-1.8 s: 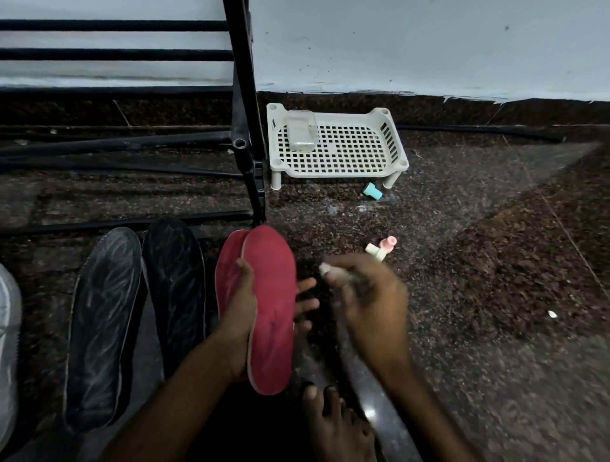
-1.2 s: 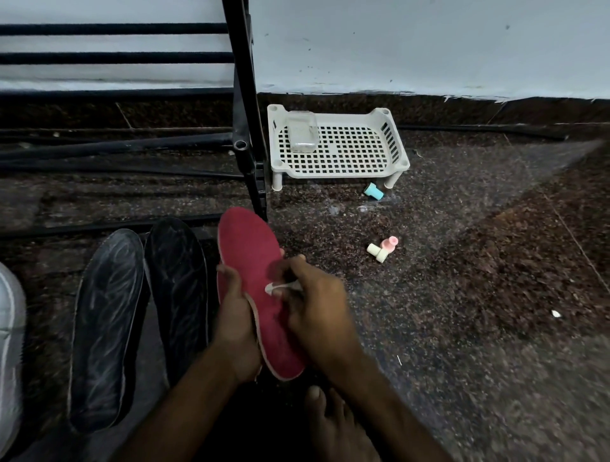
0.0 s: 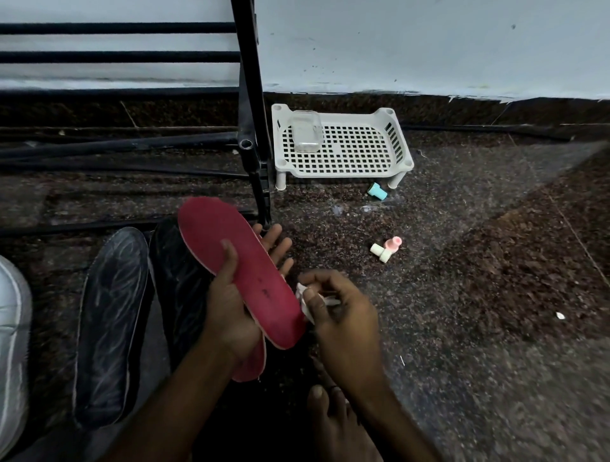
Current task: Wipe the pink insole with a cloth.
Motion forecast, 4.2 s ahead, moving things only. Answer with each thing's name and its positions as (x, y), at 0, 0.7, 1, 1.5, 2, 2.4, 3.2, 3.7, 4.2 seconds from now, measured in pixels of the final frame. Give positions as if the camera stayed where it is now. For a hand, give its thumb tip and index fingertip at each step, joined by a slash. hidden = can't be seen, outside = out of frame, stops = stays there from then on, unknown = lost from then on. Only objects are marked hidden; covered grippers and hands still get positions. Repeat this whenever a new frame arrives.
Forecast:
pink insole with dark logo: (245, 269) (276, 301) (264, 343) (297, 332) (286, 348) (287, 332) (295, 337) (297, 357) (290, 354)
small white cloth: (309, 299) (345, 284) (331, 273) (331, 291) (298, 277) (339, 276) (340, 268) (326, 261) (315, 267)
left hand: (228, 241)/(266, 228) (294, 287)/(296, 262) (289, 313)/(296, 243) (315, 324)/(312, 283) (303, 297)/(318, 287) (309, 295)/(296, 294) (316, 316)/(312, 262) (315, 320)/(321, 279) (311, 315)/(325, 275)
right hand: (306, 291)/(295, 284) (321, 294)/(315, 293) (307, 273)/(306, 264) (308, 301)/(308, 278) (295, 279)/(291, 263) (320, 275)/(319, 271) (331, 265)/(326, 259) (329, 259)/(323, 256) (318, 263)/(318, 263)

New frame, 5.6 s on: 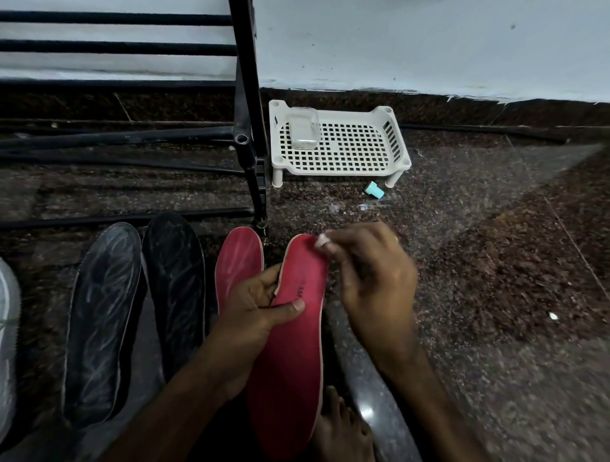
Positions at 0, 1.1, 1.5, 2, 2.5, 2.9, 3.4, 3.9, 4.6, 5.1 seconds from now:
pink insole with dark logo: (294, 343) (294, 289) (287, 286) (297, 297) (285, 294) (299, 348) (296, 354) (292, 361) (280, 365) (283, 362)
small white cloth: (323, 241) (302, 269) (333, 249) (330, 237) (288, 334) (335, 223) (318, 313) (301, 303) (287, 338) (288, 288)
left hand: (308, 307)/(313, 270) (286, 257)/(299, 248) (262, 254)/(276, 249) (276, 262)/(295, 263) (270, 269)/(305, 289) (291, 294)/(299, 267) (286, 292)/(302, 277) (288, 304)/(306, 281) (279, 296)/(295, 274) (281, 301)/(299, 285)
right hand: (334, 243)/(330, 237) (299, 270)/(301, 264) (321, 247)/(328, 244) (324, 250)/(335, 234) (310, 328)/(289, 321) (327, 234)/(329, 227) (311, 311)/(310, 306) (314, 299)/(299, 287) (302, 332)/(283, 315) (299, 290)/(287, 278)

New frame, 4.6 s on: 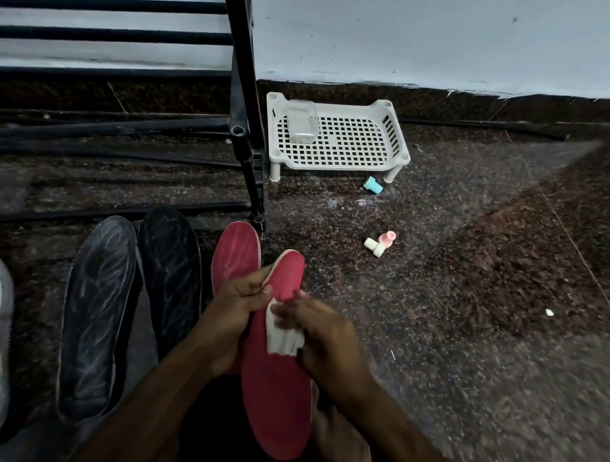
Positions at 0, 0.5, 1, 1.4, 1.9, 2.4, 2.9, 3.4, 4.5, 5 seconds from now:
pink insole with dark logo: (276, 360) (280, 357) (276, 319) (262, 273) (261, 263) (256, 258) (260, 255) (252, 253) (266, 239) (279, 293)
small white cloth: (283, 333) (284, 283) (268, 419) (361, 280) (337, 291) (280, 317) (321, 228) (288, 317) (255, 266) (287, 240)
left hand: (276, 291)/(292, 269) (277, 296)/(295, 280) (255, 271)/(265, 277) (212, 247)/(222, 237) (239, 245)/(246, 235) (238, 246)/(245, 231) (242, 241)/(248, 225) (237, 247)/(242, 230) (270, 276)/(284, 263) (271, 268)/(281, 241)
right hand: (298, 327)/(279, 310) (296, 285)/(283, 273) (273, 407)/(254, 394) (354, 284)/(355, 271) (319, 293)/(322, 284) (303, 333)/(277, 304) (333, 251)/(326, 221) (299, 332)/(285, 311) (266, 280)/(256, 262) (302, 260)/(290, 237)

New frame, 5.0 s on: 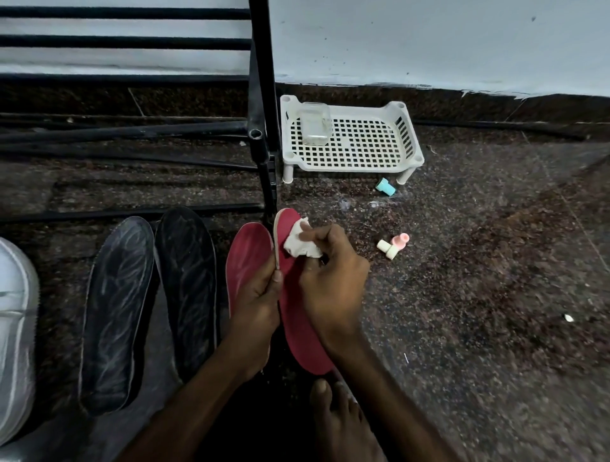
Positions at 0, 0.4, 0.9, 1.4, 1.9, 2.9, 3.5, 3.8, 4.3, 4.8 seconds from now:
pink insole with dark logo: (294, 293) (290, 238) (289, 310) (300, 289) (311, 275) (335, 295) (331, 311) stops
pink insole with white streaks: (246, 267) (246, 267) (246, 267) (246, 267) (246, 267) (246, 267) (246, 267) (250, 297) (257, 307) (290, 310)
small white cloth: (301, 241) (272, 270) (279, 250) (402, 279) (356, 322) hidden (309, 262) (303, 269) (296, 273) (317, 231)
black insole: (189, 289) (189, 289) (189, 289) (189, 289) (189, 289) (189, 289) (176, 283) (184, 278) (184, 278) (195, 284)
left hand: (285, 269)/(294, 243) (306, 277)/(309, 268) (294, 278)/(305, 261) (263, 261)/(276, 251) (289, 276)/(285, 251) (336, 344)/(311, 350) (253, 275)/(214, 252) (261, 278)/(227, 252) (259, 270)/(238, 255) (275, 270)/(286, 256)
right hand: (315, 261)/(304, 238) (289, 291)/(274, 265) (295, 265)/(282, 246) (392, 280)/(409, 266) (355, 304)/(350, 300) (339, 239)/(341, 235) (310, 260)/(313, 250) (305, 265)/(306, 257) (297, 266)/(297, 260) (325, 244)/(315, 224)

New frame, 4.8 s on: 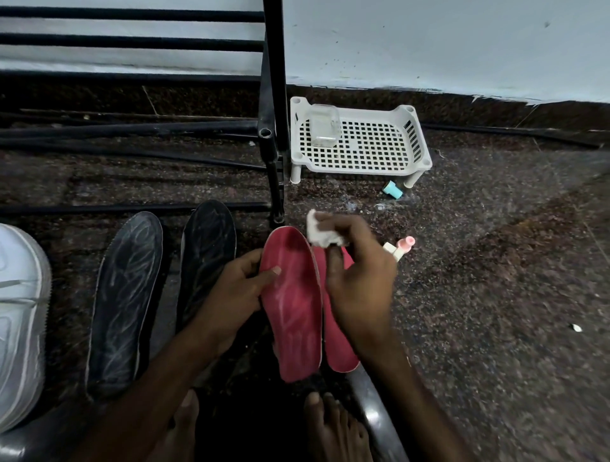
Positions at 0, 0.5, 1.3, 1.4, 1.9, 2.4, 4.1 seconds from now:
pink insole with white streaks: (295, 303) (285, 302) (288, 313) (285, 314) (274, 309) (259, 290) (266, 321)
small white cloth: (323, 231) (284, 275) (316, 314) (311, 319) (309, 321) (297, 307) (292, 274)
left hand: (280, 268)/(291, 254) (287, 274)/(300, 257) (279, 300)/(258, 291) (284, 321)/(264, 318) (262, 304)/(284, 312) (239, 260)/(298, 282) (258, 271)/(292, 313)
right hand: (331, 244)/(322, 223) (301, 295)/(283, 252) (309, 309)/(315, 302) (304, 320)/(313, 309) (288, 339)/(297, 314) (279, 325)/(286, 299) (276, 280)/(292, 282)

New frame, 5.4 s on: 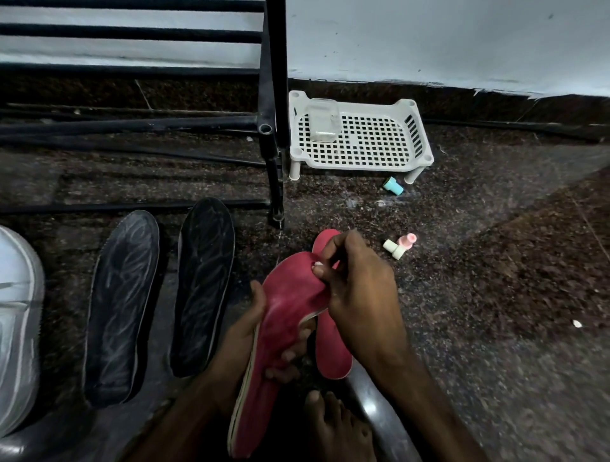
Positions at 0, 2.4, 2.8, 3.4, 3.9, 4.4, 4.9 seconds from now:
pink insole with white streaks: (275, 338) hidden hidden (276, 339) (265, 338) (252, 345) (249, 346)

